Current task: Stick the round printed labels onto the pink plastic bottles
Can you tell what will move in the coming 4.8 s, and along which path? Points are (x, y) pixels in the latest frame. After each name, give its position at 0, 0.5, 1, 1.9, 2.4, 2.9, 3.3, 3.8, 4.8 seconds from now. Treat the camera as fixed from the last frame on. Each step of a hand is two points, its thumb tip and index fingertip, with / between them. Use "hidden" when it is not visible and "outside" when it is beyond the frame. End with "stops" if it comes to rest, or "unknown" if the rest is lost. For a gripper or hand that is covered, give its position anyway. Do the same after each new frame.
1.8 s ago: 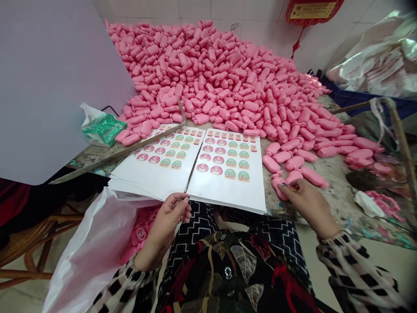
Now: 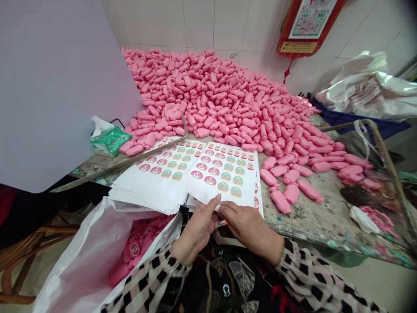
pink plastic bottle: (281, 201) (281, 201) (281, 201) (281, 201) (281, 201) (280, 198) (282, 197) (231, 219) (253, 178)
white sheet of round labels: (223, 176) (181, 178) (169, 180) (164, 170) (162, 166) (162, 170) stops
left hand: (220, 197)/(224, 197) (166, 205)/(169, 198) (150, 214)/(152, 203) unknown
right hand: (229, 218)/(219, 211) (246, 213)/(236, 207) (242, 218)/(232, 211) (241, 222)/(232, 218) (254, 214)/(248, 209) (279, 200)/(285, 197) (278, 200)/(282, 194) (264, 211)/(255, 202) (264, 169)/(262, 170)

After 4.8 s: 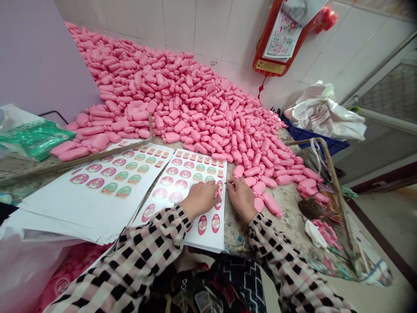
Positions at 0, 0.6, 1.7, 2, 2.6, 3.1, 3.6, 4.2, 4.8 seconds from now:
pink plastic bottle: (216, 195) (216, 199) (216, 200) (216, 201) (215, 203) (215, 202) (215, 202) (215, 203) (200, 206)
oval pink printed label: (220, 185) (220, 185) (220, 185) (220, 185) (220, 185) (220, 185) (220, 185) (221, 184) (218, 198)
left hand: (220, 200)/(219, 192) (220, 208)/(223, 194) (220, 209)/(222, 196) (220, 209)/(222, 196) (221, 210)/(225, 196) (221, 211)/(225, 195) (220, 211)/(225, 195) (221, 212)/(225, 196) (198, 178)/(214, 189)
right hand: (231, 184)/(229, 184) (228, 184)/(227, 186) (228, 186)/(227, 188) (227, 183)/(227, 185) (226, 185)/(227, 187) (226, 187)/(227, 188) (225, 185)/(227, 189) (223, 180)/(230, 182) (226, 197)/(230, 201)

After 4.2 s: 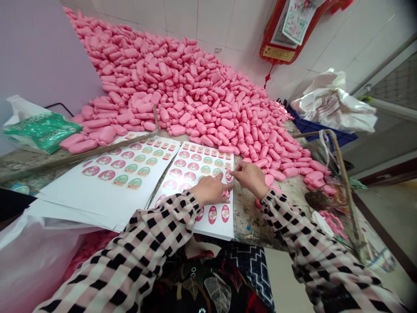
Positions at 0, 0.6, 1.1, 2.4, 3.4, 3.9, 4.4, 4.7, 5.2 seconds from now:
pink plastic bottle: (225, 194) (212, 194) (216, 199) (217, 203) (210, 201) hidden hidden hidden hidden
pink plastic bottle: (259, 203) (259, 203) (259, 203) (259, 203) (259, 203) (267, 201) (268, 200) (215, 250) (227, 218)
oval pink printed label: (229, 176) (229, 188) (218, 198) (217, 201) (208, 199) hidden hidden hidden hidden
left hand: (230, 202)/(233, 187) (210, 169)/(224, 180) (211, 174)/(230, 182) (217, 178)/(228, 184) (207, 181)/(214, 184) unknown
right hand: (231, 171)/(238, 174) (238, 187)/(242, 192) (226, 198)/(229, 201) (225, 202)/(227, 205) (215, 222)/(224, 202) (265, 199)/(270, 196) (261, 199)/(269, 190) (218, 242)/(219, 217) (239, 191)/(237, 192)

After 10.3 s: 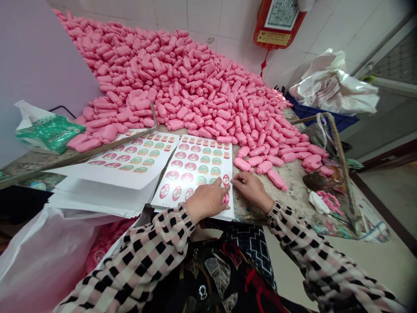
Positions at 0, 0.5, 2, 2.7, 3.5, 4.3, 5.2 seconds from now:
pink plastic bottle: (225, 199) (225, 200) (226, 199) (209, 183) (210, 197) (211, 198) (204, 198)
oval pink printed label: (225, 180) (225, 180) (226, 180) (236, 176) (211, 198) (211, 200) (206, 200)
left hand: (229, 208)/(231, 188) (230, 208)/(232, 189) (230, 210)/(234, 189) (218, 180)/(222, 179) (201, 172)/(223, 179) (200, 174)/(224, 180) (209, 183)/(213, 186)
right hand: (233, 181)/(234, 183) (233, 176)/(233, 178) (229, 179)/(234, 182) (240, 181)/(244, 184) (217, 199)/(222, 203) (216, 202)/(220, 204) (226, 201)/(229, 202)

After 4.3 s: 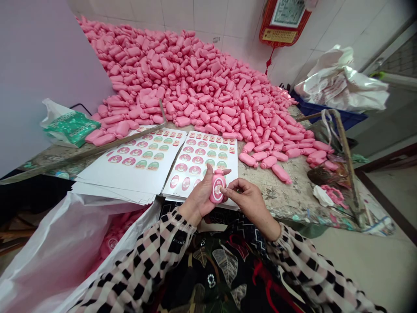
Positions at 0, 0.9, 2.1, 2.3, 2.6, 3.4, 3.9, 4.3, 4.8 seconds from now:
pink plastic bottle: (218, 187) (213, 185) (91, 223) hidden hidden hidden hidden hidden hidden
pink plastic bottle: (248, 159) (248, 159) (248, 159) (246, 159) (248, 167) (226, 209) (233, 208) (232, 212) (231, 212)
oval pink printed label: (218, 189) (214, 187) (88, 224) hidden hidden hidden hidden hidden hidden
left hand: (208, 164)/(230, 171) (217, 171)/(221, 176) (104, 210)/(108, 197) unknown
right hand: (224, 189)/(227, 192) (232, 189)/(235, 191) (257, 165)/(258, 161) (257, 167)/(257, 161) (258, 172)/(258, 168) (243, 193)/(236, 182) (240, 183)/(239, 184) stops

